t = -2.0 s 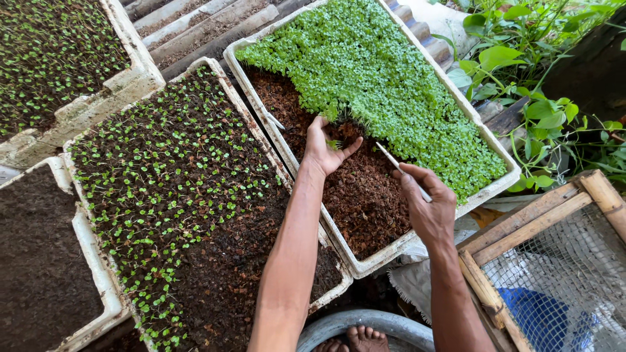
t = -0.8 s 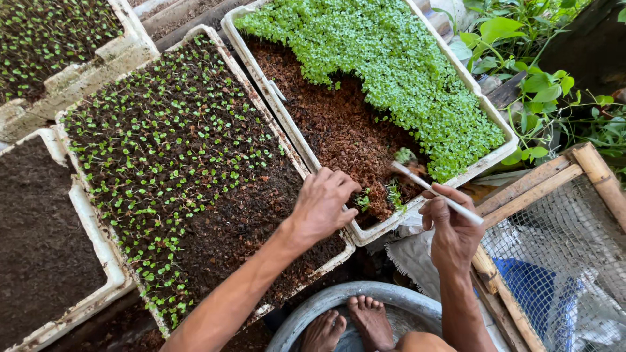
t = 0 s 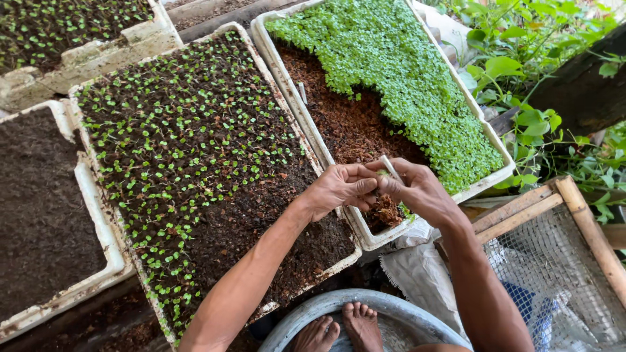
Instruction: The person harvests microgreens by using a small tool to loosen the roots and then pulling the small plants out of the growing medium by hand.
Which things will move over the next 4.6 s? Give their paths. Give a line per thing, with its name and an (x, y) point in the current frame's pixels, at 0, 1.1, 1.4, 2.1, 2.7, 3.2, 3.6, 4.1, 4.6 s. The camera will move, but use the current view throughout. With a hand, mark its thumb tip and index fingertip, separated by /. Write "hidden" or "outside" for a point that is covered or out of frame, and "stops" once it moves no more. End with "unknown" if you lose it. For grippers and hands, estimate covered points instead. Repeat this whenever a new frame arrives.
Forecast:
white pointed stick tool: (392, 171) (419, 170) (419, 171) (410, 176) (319, 217) (310, 229) (315, 228) (318, 219) (307, 236)
small bunch of green seedlings: (383, 176) (392, 170) (393, 170) (393, 175) (290, 218) (266, 233) (240, 233) (257, 231) (282, 238)
left hand: (377, 183)/(381, 180) (369, 167)/(373, 163) (380, 173)/(383, 169) (392, 190)/(393, 170) (294, 235)/(285, 219) (273, 239)/(277, 227) (243, 237)/(248, 225) (258, 242)/(258, 222) (284, 252)/(278, 234)
right hand: (374, 177)/(368, 165) (399, 171)/(399, 170) (400, 170)/(399, 169) (393, 179)/(394, 176) (297, 232)/(295, 220) (290, 233)/(289, 230) (296, 230)/(290, 227) (308, 224)/(307, 207) (284, 246)/(284, 240)

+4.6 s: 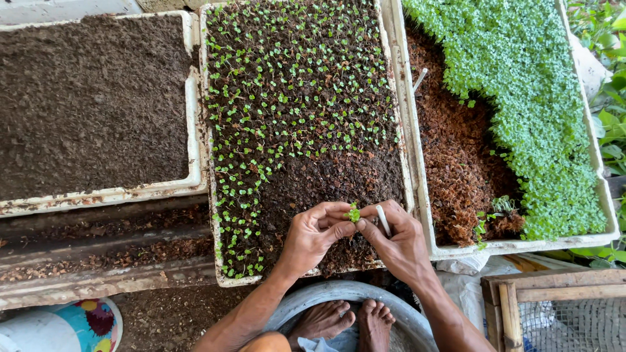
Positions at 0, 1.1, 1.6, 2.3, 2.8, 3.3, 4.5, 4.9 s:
white pointed stick tool: (383, 220) (410, 214) (385, 221) (386, 216) (412, 212) (385, 220) (387, 225) (391, 219)
small bunch of green seedlings: (353, 213) (315, 195) (350, 212) (348, 207) (316, 192) (353, 214) (359, 222) (354, 214)
left hand: (355, 227)/(351, 208) (321, 201)/(326, 190) (356, 223)/(352, 197) (350, 213)/(348, 197) (320, 198)/(317, 184) (358, 224)/(354, 194) (358, 230)/(354, 200) (358, 227)/(357, 200)
right hand: (359, 221)/(358, 216) (393, 215)/(393, 215) (364, 221)/(361, 216) (362, 215)/(359, 214) (389, 212)/(387, 212) (360, 223)/(360, 215) (360, 227)/(360, 224) (365, 224)/(363, 223)

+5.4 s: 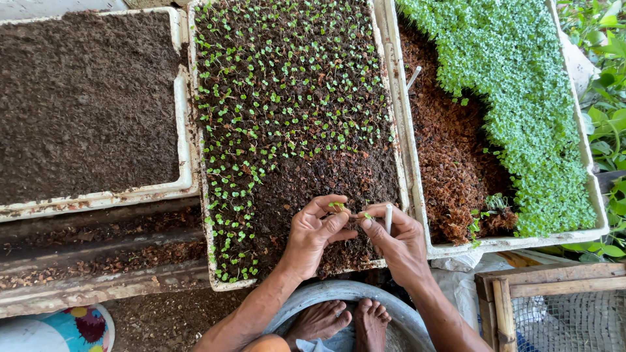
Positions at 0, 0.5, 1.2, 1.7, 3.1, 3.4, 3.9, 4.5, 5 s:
white pointed stick tool: (388, 218) (397, 221) (391, 218) (380, 219) (377, 222) (375, 224) (391, 220) (386, 182) (298, 188)
small bunch of green seedlings: (338, 206) (333, 197) (339, 203) (351, 201) (348, 208) (353, 213) (366, 216) stops
single green seedling: hidden hidden hidden hidden hidden hidden (324, 206) (283, 225) (232, 213)
left hand: (345, 216)/(344, 199) (334, 210)/(333, 188) (340, 215)/(339, 190) (346, 219)/(347, 193) (350, 222)/(348, 199) (347, 219)/(348, 204) (325, 212)/(327, 204) (284, 229)/(284, 222) (235, 225)/(232, 216)
right hand: (364, 220)/(360, 219) (377, 225)/(377, 222) (364, 222)/(361, 219) (356, 220)/(360, 220) (357, 219)/(360, 217) (361, 223)/(358, 219) (376, 227)/(376, 210) (372, 191)/(376, 186) (289, 192)/(293, 184)

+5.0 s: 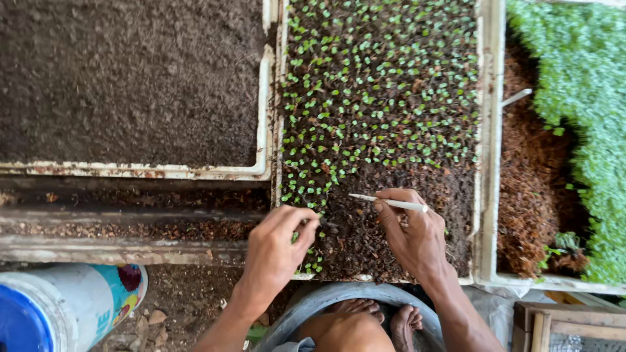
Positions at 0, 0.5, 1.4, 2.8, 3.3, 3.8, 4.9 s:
white pointed stick tool: (388, 201) (368, 201) (345, 201) (352, 230) (354, 224) (434, 258) (387, 230)
single green seedling: (319, 216) (307, 210) (316, 200) (328, 192) (328, 192) hidden hidden
left hand: (316, 226)/(314, 217) (306, 213)/(303, 213) (316, 202)/(315, 204) (320, 203)/(320, 192) (329, 218)/(335, 206) (359, 217)/(366, 209) (313, 232)/(316, 226)
right hand: (380, 204)/(381, 196) (357, 201)/(362, 193) (333, 196)/(336, 192) (344, 228)/(340, 212) (346, 216)/(337, 205) (418, 256)/(422, 242) (371, 227)/(371, 217)

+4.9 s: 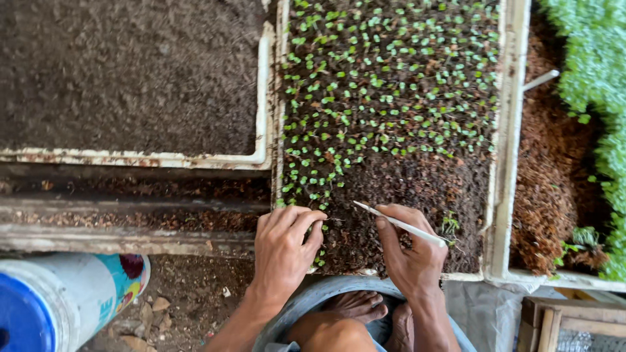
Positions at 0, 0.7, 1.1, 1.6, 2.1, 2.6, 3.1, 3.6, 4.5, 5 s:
white pointed stick tool: (399, 224) (358, 198) (355, 207) (377, 243) (364, 231) (362, 229) (370, 237) (509, 249) (465, 243) (371, 222)
single green seedling: (326, 221) (312, 223) (321, 201) (332, 196) (333, 196) (331, 191) hidden hidden hidden hidden
single green seedling: hidden hidden hidden hidden hidden hidden hidden hidden (405, 225) (296, 213)
left hand: (319, 224)/(322, 218) (305, 229)/(302, 219) (321, 207)/(315, 202) (330, 201)/(326, 201) (333, 200)/(328, 198) (330, 218)/(333, 206) (336, 220)/(346, 198) (437, 244)/(440, 239) (401, 232)/(403, 221) (291, 221)/(288, 216)
right hand: (383, 220)/(382, 209) (339, 197)/(349, 192) (343, 201)/(341, 194) (367, 239)/(369, 222) (357, 227)/(352, 214) (351, 223)/(344, 210) (359, 230)/(352, 219) (492, 238)/(495, 226) (447, 237)/(446, 228) (354, 220)/(354, 212)

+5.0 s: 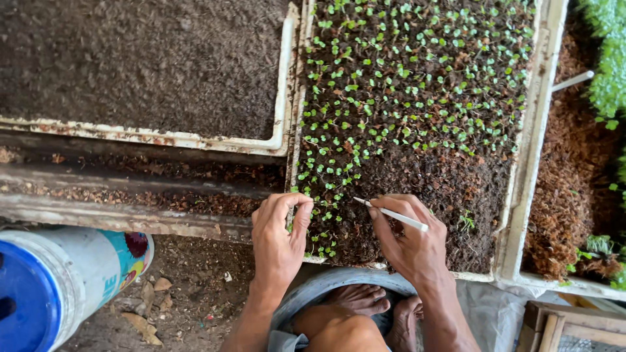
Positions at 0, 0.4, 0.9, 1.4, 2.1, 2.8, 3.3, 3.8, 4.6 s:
white pointed stick tool: (391, 214) (365, 203) (415, 221) (368, 236) (374, 231) (495, 244) (519, 256) (425, 242) (380, 228)
single green seedling: (315, 200) (327, 198) (343, 197) (346, 194) (353, 199) hidden hidden hidden hidden
single green seedling: hidden hidden hidden (429, 213) (429, 213) (429, 213) (440, 219) (338, 201) (340, 204)
left hand: (310, 208)/(306, 202) (321, 197)/(320, 196) (343, 197)/(339, 198) (345, 196)/(341, 195) (347, 218)/(355, 207) (415, 226)/(423, 216) (436, 216)/(438, 216) (332, 202)/(331, 199) (339, 209)/(335, 206)
right hand: (374, 211)/(375, 202) (354, 199)/(353, 193) (397, 220)/(398, 206) (363, 238)/(358, 221) (363, 223)/(357, 209) (479, 241)/(479, 228) (501, 248)/(504, 236) (406, 236)/(408, 227) (362, 222)/(363, 209)

